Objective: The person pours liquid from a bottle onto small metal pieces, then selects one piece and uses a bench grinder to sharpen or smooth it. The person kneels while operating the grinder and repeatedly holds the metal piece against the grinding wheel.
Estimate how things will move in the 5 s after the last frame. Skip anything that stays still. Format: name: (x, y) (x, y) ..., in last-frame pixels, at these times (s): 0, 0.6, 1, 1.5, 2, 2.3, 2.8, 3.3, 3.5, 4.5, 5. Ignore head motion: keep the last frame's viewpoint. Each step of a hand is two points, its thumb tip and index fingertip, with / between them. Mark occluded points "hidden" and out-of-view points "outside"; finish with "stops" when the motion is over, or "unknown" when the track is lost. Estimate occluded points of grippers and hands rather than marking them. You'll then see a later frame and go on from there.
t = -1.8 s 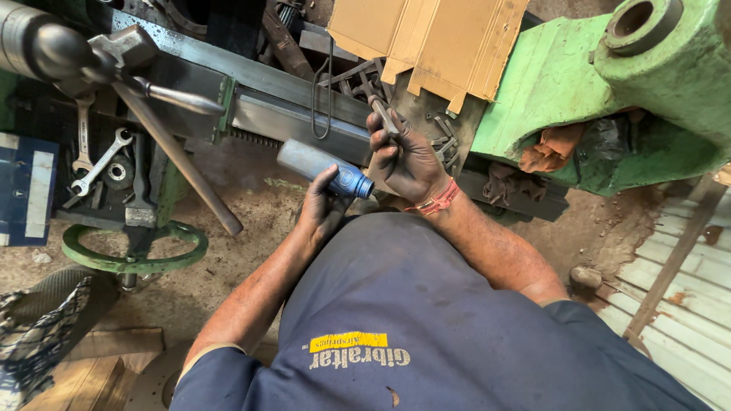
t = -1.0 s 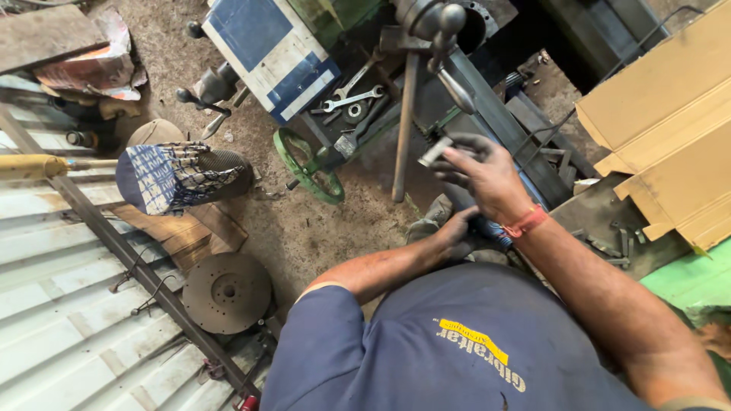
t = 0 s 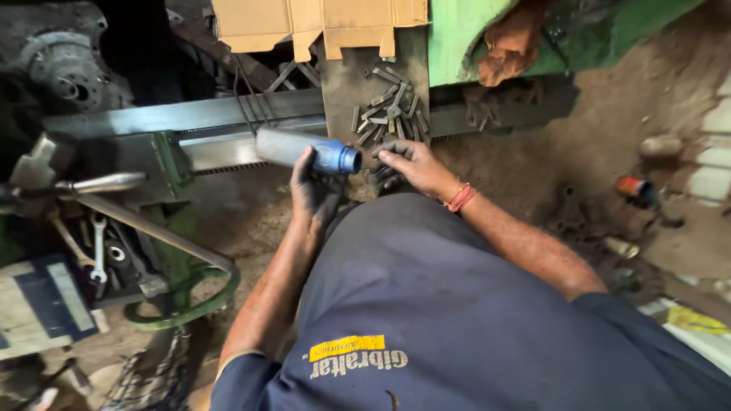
blue plastic bottle: (306, 151) (407, 193) (376, 138) (314, 124) (310, 127) (311, 131) (315, 135) (338, 138) (381, 142) (304, 133) (306, 130)
handful of metal bits: hidden hidden hidden (397, 140) (401, 138) (400, 134) (387, 77) hidden hidden hidden hidden
left hand: (307, 149)/(324, 143) (418, 199)/(412, 139) (415, 164)/(384, 108) (320, 120)/(329, 114) (306, 120)/(318, 116) (308, 125)/(321, 121) (313, 130)/(325, 127) (377, 163)/(351, 131) (410, 171)/(370, 105) (308, 128)/(322, 122) (310, 126)/(321, 121)
right hand: (384, 154)/(375, 155) (405, 119)/(392, 135) (398, 125)/(377, 127) (407, 128)/(380, 130) (408, 128)/(379, 123) (407, 123)/(379, 120) (386, 84)/(381, 61) (383, 116)/(364, 129) (389, 115)/(367, 114) (401, 125)/(385, 110) (395, 123)/(391, 108)

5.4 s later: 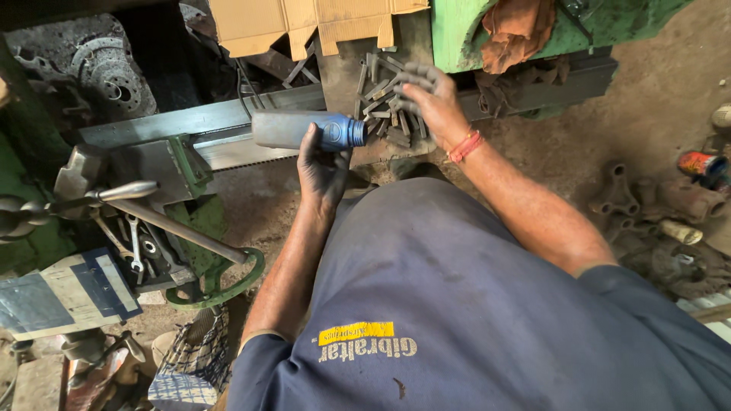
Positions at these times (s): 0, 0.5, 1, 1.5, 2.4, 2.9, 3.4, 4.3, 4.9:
blue plastic bottle: (308, 130) (364, 139) (310, 115) (303, 129) (309, 127) (312, 129) (314, 127) (307, 132) (303, 136)
handful of metal bits: hidden hidden (414, 142) (414, 135) (407, 127) (414, 107) hidden hidden hidden
left hand: (309, 127)/(323, 120) (406, 170)/(374, 104) (315, 121)/(330, 111) (304, 126)/(318, 118) (307, 125)/(325, 118) (312, 125)/(322, 124) (314, 123)/(325, 121) (305, 127)/(321, 123) (299, 132)/(315, 126)
right hand: (406, 87)/(404, 71) (397, 107)/(380, 106) (403, 114)/(375, 117) (409, 114)/(397, 115) (408, 114)/(392, 105) (411, 111)/(410, 91) (404, 110)/(402, 94) (387, 101)/(391, 92) (383, 95)/(384, 87)

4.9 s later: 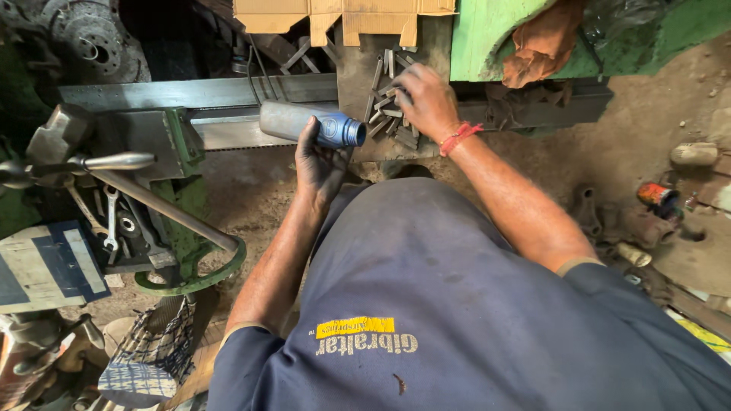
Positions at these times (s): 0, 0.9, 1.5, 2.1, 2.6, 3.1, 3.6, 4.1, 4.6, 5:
blue plastic bottle: (312, 124) (340, 105) (426, 83) (449, 36) stops
small metal tool bit: hidden hidden hidden hidden hidden hidden hidden (395, 115) (380, 115) (282, 146)
left hand: (310, 120)/(325, 116) (328, 97)/(366, 103) (420, 58)/(441, 95) (415, 45)/(438, 84) (379, 99)/(375, 90) (380, 99)/(379, 86) (373, 103)/(368, 103) (390, 131)/(389, 123) (377, 134)/(375, 128) (284, 158)/(287, 149)
right hand: (397, 95)/(398, 86) (416, 95)/(418, 87) (438, 109)/(457, 73) (450, 127)/(459, 98) (432, 125)/(432, 116) (435, 136)/(434, 128) (427, 136)/(427, 123) (408, 125)/(406, 114) (396, 129)/(395, 119) (379, 137)/(374, 130)

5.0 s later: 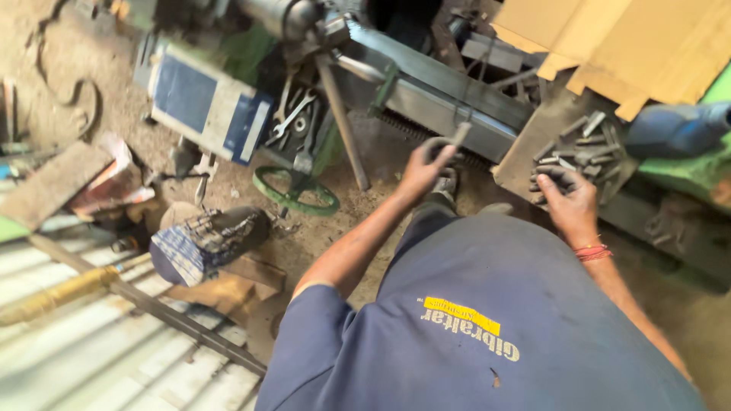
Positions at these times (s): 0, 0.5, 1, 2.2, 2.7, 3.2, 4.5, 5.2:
left hand: (455, 144)/(458, 141) (324, 160)/(310, 154) (363, 276)/(365, 280) (293, 263)/(294, 261) (284, 247)/(288, 247) (286, 248)/(289, 249) (290, 243)/(290, 244) (293, 247)/(293, 247)
right hand: (541, 176)/(538, 169) (510, 206)/(504, 198) (455, 259)/(452, 250) (300, 107)/(297, 99) (315, 99)/(316, 98) (310, 110)/(315, 104) (307, 113)/(310, 101) (330, 143)/(314, 137)

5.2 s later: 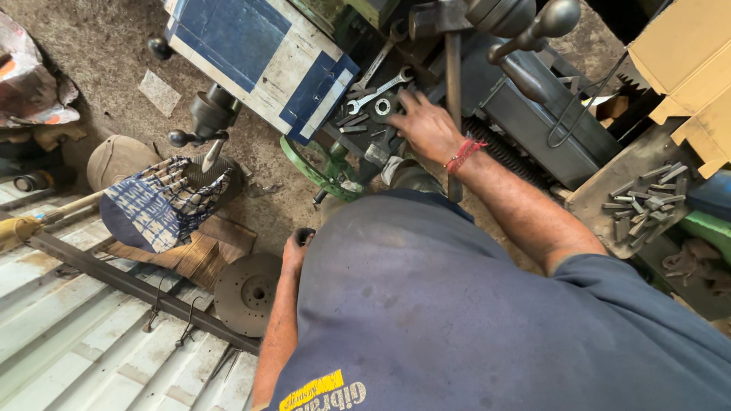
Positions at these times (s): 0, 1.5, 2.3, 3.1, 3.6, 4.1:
small metal tool bit: hidden hidden (341, 130) (336, 151) (347, 142) (350, 140)
left hand: (315, 230)/(312, 229) (315, 228)/(312, 226) (330, 165)/(326, 149) (323, 163)/(323, 149) (336, 164)/(338, 153) (340, 165)/(342, 151)
right hand: (405, 133)/(388, 121) (360, 128)/(355, 126) (358, 126)/(355, 117) (357, 157)/(352, 145) (357, 136)/(350, 117) (359, 133)/(352, 113)

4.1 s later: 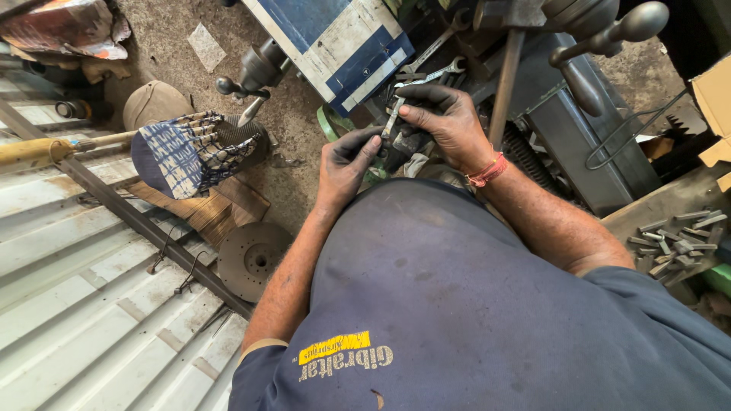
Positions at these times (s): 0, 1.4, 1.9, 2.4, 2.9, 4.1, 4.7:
small metal tool bit: (393, 118) (381, 130) (375, 128) (379, 133) (380, 136) (372, 147) (364, 140)
dark-handled paintbrush: hidden hidden hidden hidden hidden (425, 117) (411, 125)
left hand: (378, 141)/(382, 128) (370, 138)/(373, 125) (361, 131)/(363, 118) (365, 132)/(370, 116) (367, 134)/(373, 117) (354, 131)/(359, 130) (350, 130)/(359, 124)
right hand: (405, 112)/(401, 91) (399, 129)/(392, 126) (393, 140)/(395, 134) (392, 151)/(397, 140) (391, 154)/(395, 142) (390, 163)/(390, 158) (426, 119)/(419, 95)

